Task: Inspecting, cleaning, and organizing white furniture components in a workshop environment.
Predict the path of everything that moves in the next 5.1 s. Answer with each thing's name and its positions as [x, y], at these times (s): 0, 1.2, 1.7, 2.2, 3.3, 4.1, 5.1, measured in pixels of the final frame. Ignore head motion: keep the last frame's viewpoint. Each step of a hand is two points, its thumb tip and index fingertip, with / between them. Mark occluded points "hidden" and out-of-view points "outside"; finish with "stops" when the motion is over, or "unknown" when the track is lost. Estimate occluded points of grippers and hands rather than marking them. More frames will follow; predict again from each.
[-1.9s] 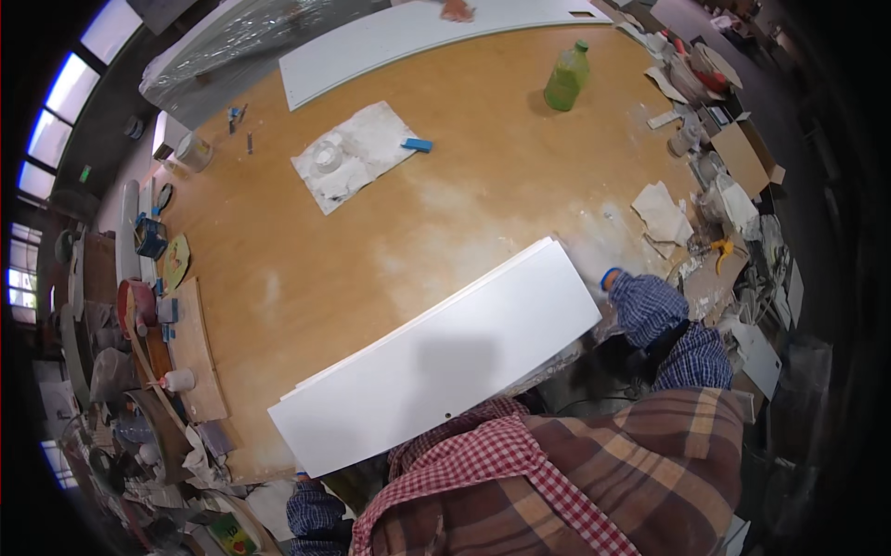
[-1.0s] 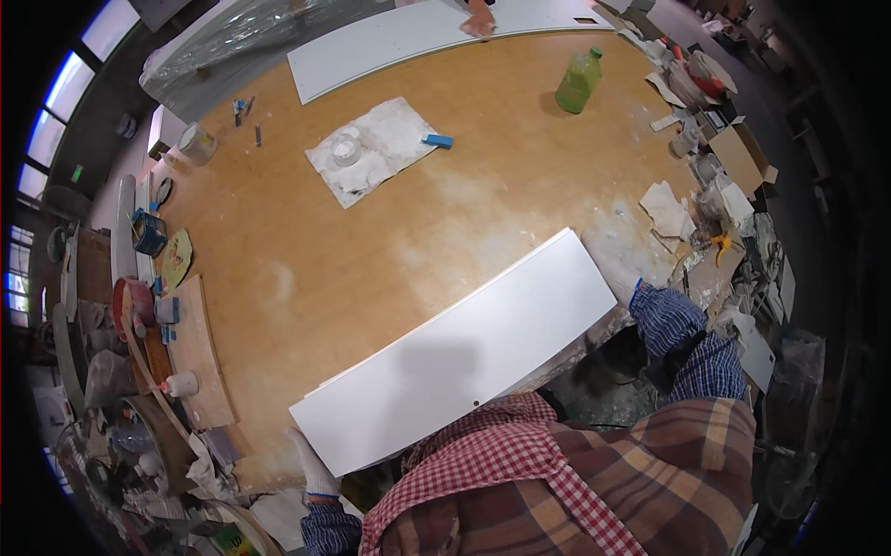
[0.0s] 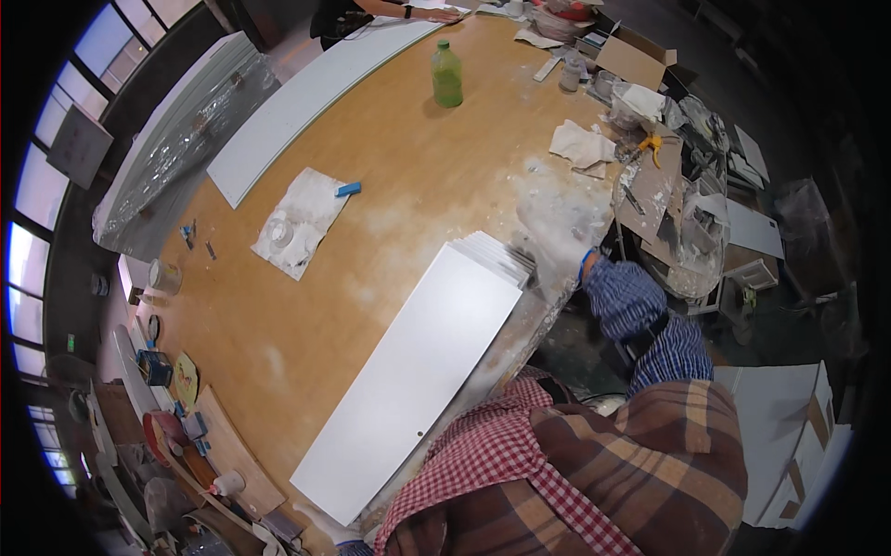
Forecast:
stack of white panels: [415, 373] [435, 340] [445, 328] [449, 323] [435, 334] [450, 310] [426, 396]
left hand: [289, 503]/[317, 476] [373, 373]/[338, 352] [427, 306]/[405, 286] [430, 304]/[409, 284] [417, 321]/[393, 306] [443, 328]/[423, 294] [295, 523]/[310, 511]
right hand: [523, 234]/[515, 220] [536, 360]/[527, 361] [482, 361]/[478, 374] [499, 366]/[487, 366] [696, 207]/[685, 187] [502, 234]/[493, 233] [517, 236]/[520, 250]

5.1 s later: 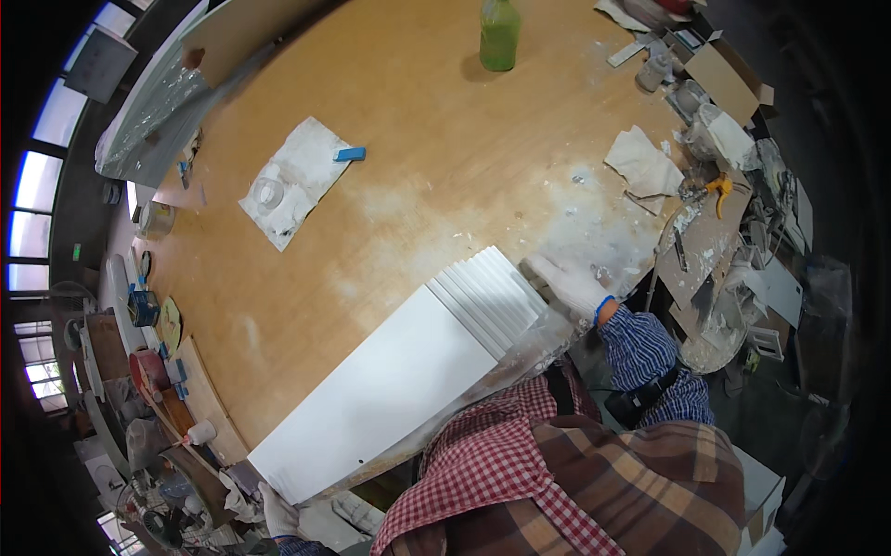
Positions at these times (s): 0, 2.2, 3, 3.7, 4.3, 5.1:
stack of white panels: [404, 375] [443, 411] [452, 399] [430, 400] [416, 343] [414, 374]
left hand: [257, 482]/[273, 469] [347, 484]/[322, 469] [460, 438]/[432, 401] [410, 421]/[390, 376] [309, 387]/[313, 394] [277, 455]/[287, 423]
right hand: [535, 259]/[535, 269] [591, 333]/[555, 344] [567, 356]/[533, 354] [561, 362]/[519, 366] [563, 252]/[548, 247] [523, 224]/[494, 229]

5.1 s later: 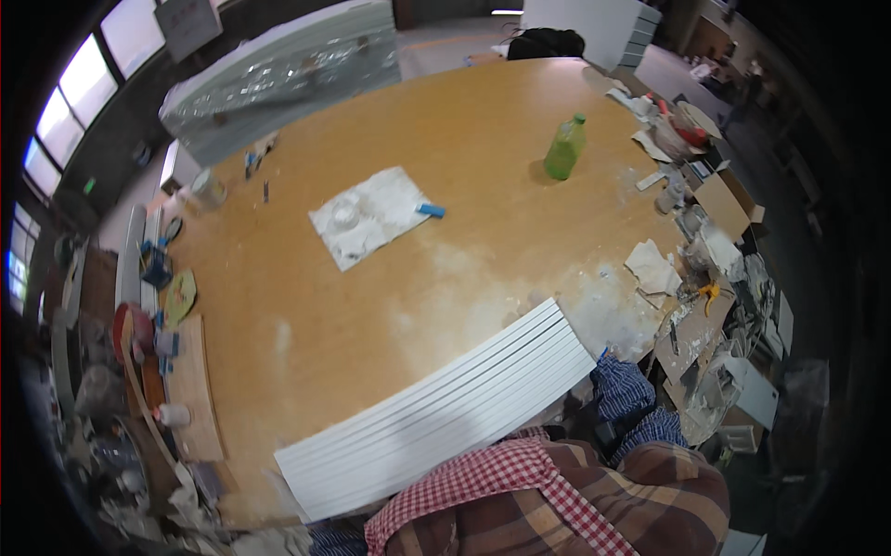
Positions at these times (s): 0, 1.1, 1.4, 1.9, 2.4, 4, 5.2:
stack of white panels: [443, 414] [438, 421] [434, 426] [420, 422] [402, 422] [422, 408] [445, 399]
small blue block tool: [432, 211] [432, 211] [432, 211] [432, 211] [432, 211] [454, 213] [562, 370]
left hand: [266, 468]/[287, 441] [261, 446]/[285, 437] [259, 450]/[283, 459] [253, 467]/[286, 458] [227, 480]/[258, 467] [430, 403]/[405, 367] [424, 382]/[410, 357]
right hand: [553, 304]/[528, 306] [556, 322]/[554, 328] [562, 292]/[547, 308] [530, 331]/[525, 335] [510, 344]/[511, 337] [463, 224]/[462, 216] [555, 380]/[552, 367]

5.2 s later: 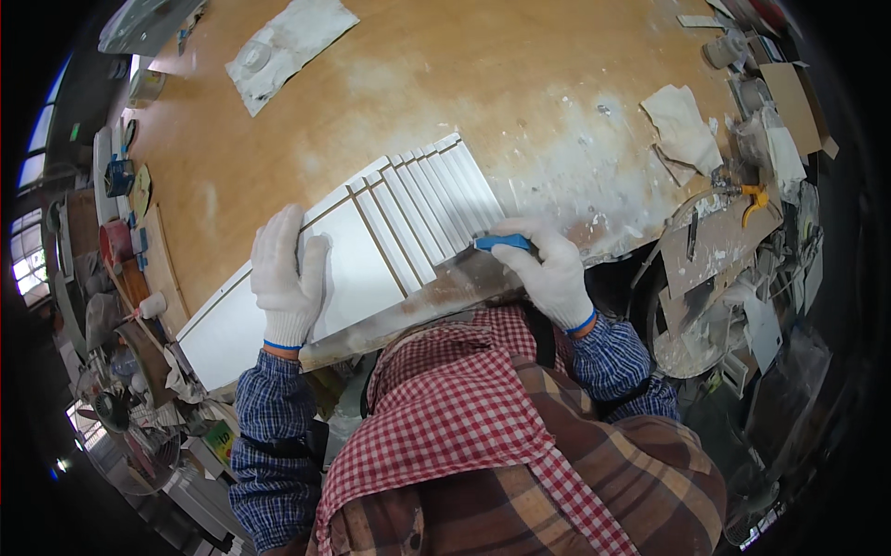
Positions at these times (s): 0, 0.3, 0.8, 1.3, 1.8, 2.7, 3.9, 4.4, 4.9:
small blue block tool: [503, 243] [507, 247] [491, 260] [491, 267] [474, 267] [473, 287] [575, 219] [532, 221] [545, 172]
right hand: [499, 251]/[500, 230] [498, 254]/[501, 235] [487, 263]/[488, 246] [481, 270]/[482, 252] [469, 272]/[469, 253] [464, 289]/[463, 271] [559, 231]/[565, 211] [520, 229]/[524, 212] [537, 183]/[541, 162]

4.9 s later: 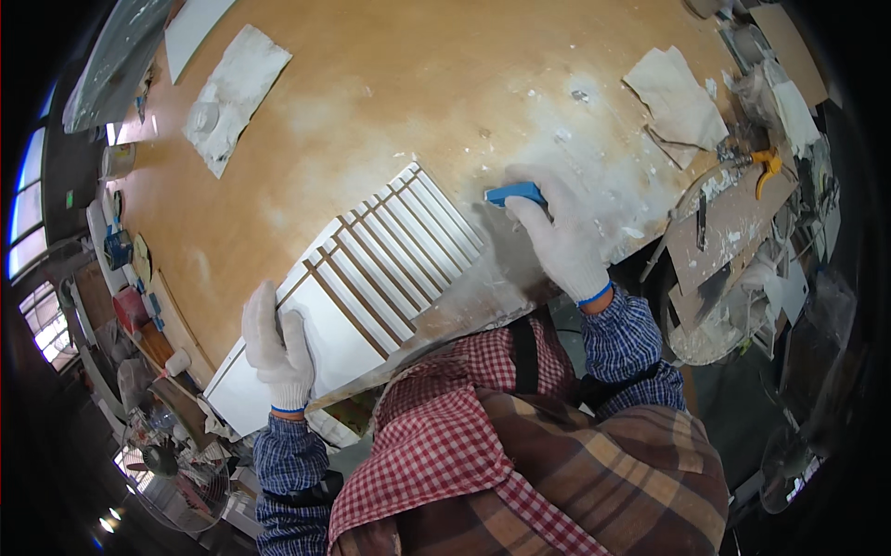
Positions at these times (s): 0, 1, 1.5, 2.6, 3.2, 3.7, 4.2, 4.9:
stack of white panels: [341, 303] [337, 306] [339, 306] [340, 309] [336, 311] [330, 323] [326, 321] [321, 324]
small blue block tool: [515, 195] [426, 147] [425, 145] [411, 152] [400, 152] [359, 190] [355, 175] [349, 179]
left hand: [281, 317]/[267, 286] [293, 321]/[274, 289] [293, 318]/[274, 288] [290, 317]/[273, 287] [293, 319]/[273, 289] [296, 318]/[275, 288] stops
right hand: [512, 202]/[515, 175] [428, 151]/[403, 128] [423, 151]/[403, 133] [415, 150]/[398, 125] [399, 157]/[385, 130] [361, 199]/[341, 171] [356, 185]/[338, 161] [352, 190]/[331, 164]

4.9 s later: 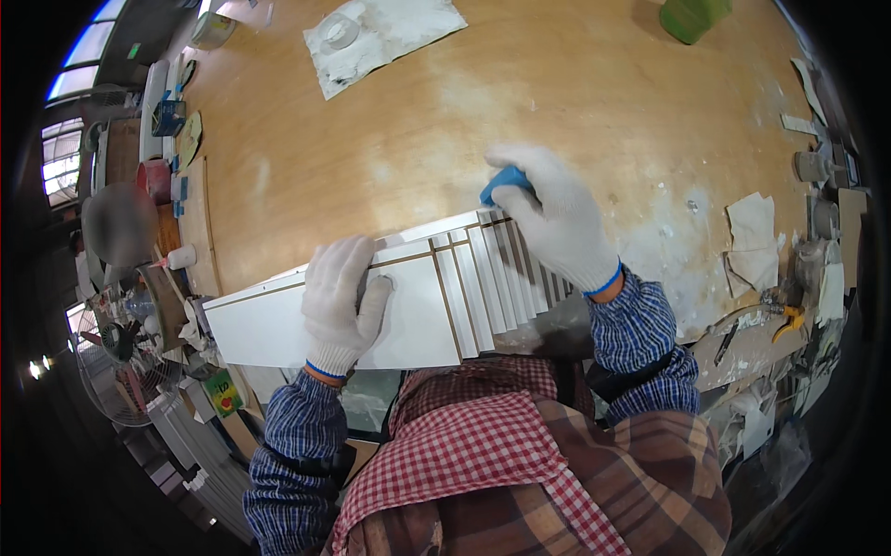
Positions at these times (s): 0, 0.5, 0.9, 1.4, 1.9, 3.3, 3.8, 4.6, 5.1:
stack of white panels: [397, 299] [388, 303] [387, 302] [387, 302] [386, 303] [375, 305] [376, 305] [384, 303] [390, 300]
small blue block tool: [504, 183] [481, 208] [492, 211] [477, 206] [474, 211] [442, 208] [458, 212] [535, 205] [513, 374]
right hand: [501, 194]/[494, 159] [480, 214]/[473, 184] [489, 217]/[480, 191] [476, 215]/[465, 189] [479, 216]/[467, 188] [451, 216]/[436, 203] [461, 222]/[441, 206] [534, 208]/[519, 184] [508, 376]/[495, 367]

